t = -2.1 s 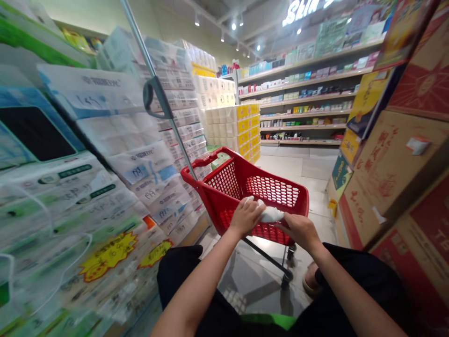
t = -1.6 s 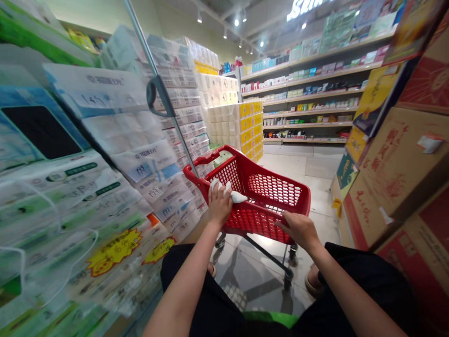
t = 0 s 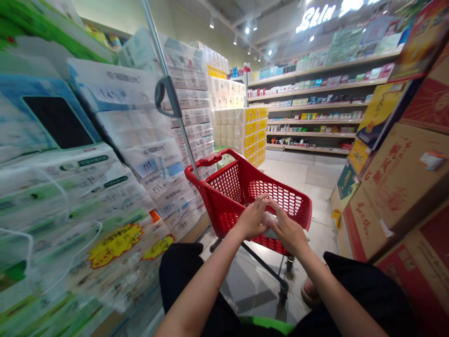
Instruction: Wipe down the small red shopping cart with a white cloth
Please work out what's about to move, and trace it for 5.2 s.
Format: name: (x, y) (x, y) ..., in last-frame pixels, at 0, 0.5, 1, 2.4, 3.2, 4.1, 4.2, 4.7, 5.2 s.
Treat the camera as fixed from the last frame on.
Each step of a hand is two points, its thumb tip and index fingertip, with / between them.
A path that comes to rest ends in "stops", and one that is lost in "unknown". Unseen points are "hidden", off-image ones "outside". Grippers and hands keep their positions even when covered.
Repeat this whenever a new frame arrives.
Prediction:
small red shopping cart: (248, 199) (249, 200) (251, 197) (255, 195) (255, 201) (260, 202) stops
white cloth: (269, 219) (288, 230) (268, 218) (268, 240) (272, 235) (280, 197) (280, 196) (285, 197) (284, 232)
left hand: (271, 221)/(274, 204) (263, 221)/(259, 213) (262, 221)/(262, 209) (265, 213)/(265, 216) (264, 214)/(254, 215) (244, 213)/(242, 203) (246, 210)/(244, 202) (270, 240)/(263, 230) (276, 247)/(271, 230)
right hand: (271, 220)/(271, 203) (290, 235)/(292, 227) (261, 221)/(263, 209) (267, 239)/(267, 234) (272, 240)/(268, 231) (286, 197)/(280, 195) (285, 194)/(279, 192) (290, 198)/(285, 191) (289, 239)/(283, 228)

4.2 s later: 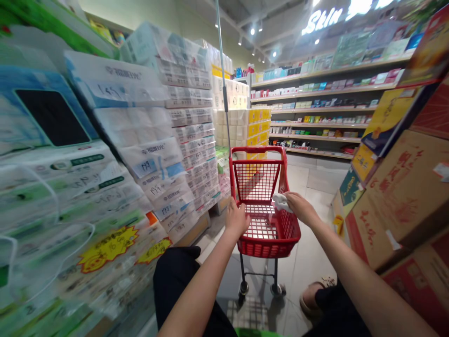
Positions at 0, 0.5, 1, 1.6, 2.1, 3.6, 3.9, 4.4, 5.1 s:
white cloth: (282, 202) (287, 204) (286, 242) (279, 218) (272, 230) (278, 227) (280, 225) (275, 212) (274, 212)
left hand: (247, 216)/(244, 207) (271, 250)/(264, 238) (277, 257)/(272, 238) (271, 247)/(261, 238) (256, 230)/(258, 218) (266, 244)/(256, 240) (269, 247)/(258, 243) (264, 243)/(254, 239) (256, 249)/(248, 245)
right hand: (287, 201)/(281, 198) (293, 205)/(287, 198) (291, 249)/(285, 237) (285, 221)/(279, 214) (260, 238)/(256, 231) (284, 232)/(278, 224) (286, 227)/(279, 219) (278, 214)/(273, 208) (281, 213)/(274, 208)

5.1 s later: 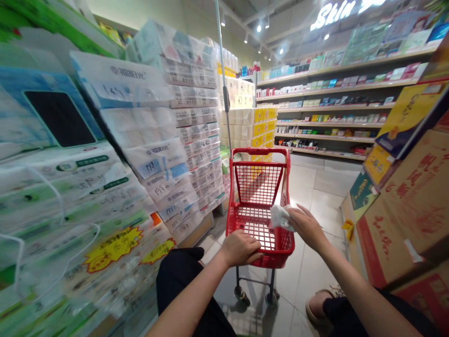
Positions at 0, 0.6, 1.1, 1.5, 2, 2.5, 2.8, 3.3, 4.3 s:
small red shopping cart: (260, 213) (257, 210) (270, 208) (285, 211) (290, 215) (286, 213) (285, 211) stops
white cloth: (281, 217) (263, 222) (254, 230) (310, 205) (274, 229) (317, 202) (276, 226) (303, 213) (265, 234)
left hand: (263, 256)/(254, 251) (235, 230)/(232, 233) (255, 234)/(252, 224) (262, 240)/(255, 221) (266, 242)/(260, 222) (264, 243)/(258, 227) (262, 242)/(256, 225) (263, 243)/(256, 225) (260, 239)/(255, 219)
right hand: (289, 218)/(282, 213) (268, 222)/(265, 220) (258, 237)/(251, 229) (316, 211)/(310, 202) (281, 235)/(275, 225) (326, 210)/(322, 200) (283, 229)/(280, 223) (313, 218)/(309, 209) (272, 232)/(271, 230)

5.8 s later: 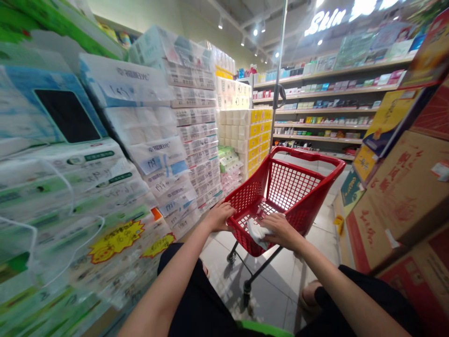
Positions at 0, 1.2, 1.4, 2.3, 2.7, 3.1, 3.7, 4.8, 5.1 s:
small red shopping cart: (276, 201) (272, 202) (273, 205) (262, 202) (259, 199) (255, 198) (256, 203) (263, 204) (262, 203)
white cloth: (259, 232) (268, 234) (279, 235) (292, 237) (292, 231) (284, 218) (298, 214) (316, 215) (288, 211)
left hand: (238, 234)/(239, 215) (260, 239)/(263, 227) (257, 241)/(260, 228) (260, 224)/(262, 209) (266, 221)/(266, 209) (274, 222)/(272, 211) (237, 208)/(238, 195) (249, 212)/(251, 194) (250, 207)/(252, 193)
right hand: (261, 238)/(260, 229) (269, 235)/(271, 231) (279, 240)/(279, 233) (288, 245)/(290, 238) (292, 234)/(290, 225) (282, 219)/(282, 215) (302, 217)/(305, 216) (320, 220)/(317, 214) (270, 213)/(268, 202)

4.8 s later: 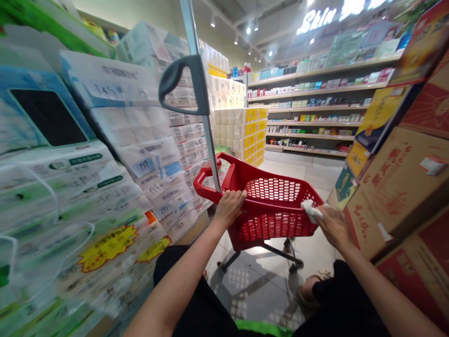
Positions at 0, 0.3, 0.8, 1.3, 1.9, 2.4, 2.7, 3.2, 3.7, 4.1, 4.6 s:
small red shopping cart: (260, 203) (258, 202) (257, 203) (256, 201) (247, 200) (245, 201) (245, 199) (248, 200) stops
white cloth: (312, 212) (284, 210) (292, 213) (297, 223) (268, 230) (300, 217) (299, 213) (314, 212) (262, 235) (274, 237) (277, 234)
left hand: (246, 211)/(247, 193) (246, 206)/(248, 192) (243, 213)/(243, 196) (234, 205)/(235, 191) (258, 216)/(253, 219) (261, 219)/(256, 220) (259, 217)/(254, 219) (247, 213)/(244, 216) (250, 214)/(248, 216) (248, 214)/(246, 217) (246, 211)/(244, 215)
right hand: (316, 216)/(313, 211) (267, 211)/(265, 201) (287, 213)/(288, 210) (300, 229)/(299, 221) (274, 239)/(266, 228) (302, 213)/(296, 204) (303, 211)/(296, 201) (321, 207)/(314, 197) (263, 234)/(254, 221) (278, 241)/(273, 233) (279, 232)/(272, 227)

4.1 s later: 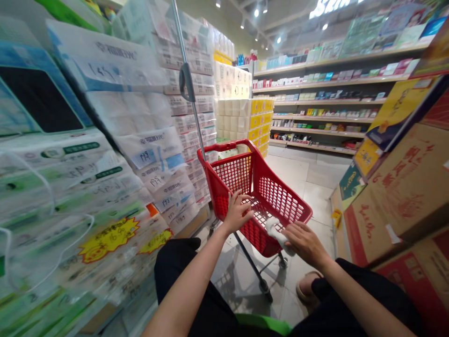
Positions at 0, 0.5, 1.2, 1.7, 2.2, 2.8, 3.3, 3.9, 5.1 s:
small red shopping cart: (253, 198) (253, 197) (256, 205) (254, 203) (255, 203) (257, 199) (254, 203) (256, 201) (259, 204)
white cloth: (279, 236) (283, 234) (290, 238) (256, 243) (278, 214) (251, 230) (284, 189) (274, 193) (285, 257)
left hand: (253, 212)/(251, 214) (250, 208)/(248, 212) (238, 206)/(238, 210) (249, 215)/(246, 215) (253, 223)/(249, 222) (245, 217)/(239, 222) (242, 221)/(239, 223) (244, 219)/(240, 223) (283, 256)/(278, 239)
right hand: (284, 241)/(279, 232) (286, 232)/(278, 226) (297, 242)/(292, 237) (261, 248)/(254, 238) (280, 210)/(273, 204) (254, 232)/(257, 233) (291, 191)/(286, 184) (284, 199)/(277, 192) (287, 235)/(288, 208)

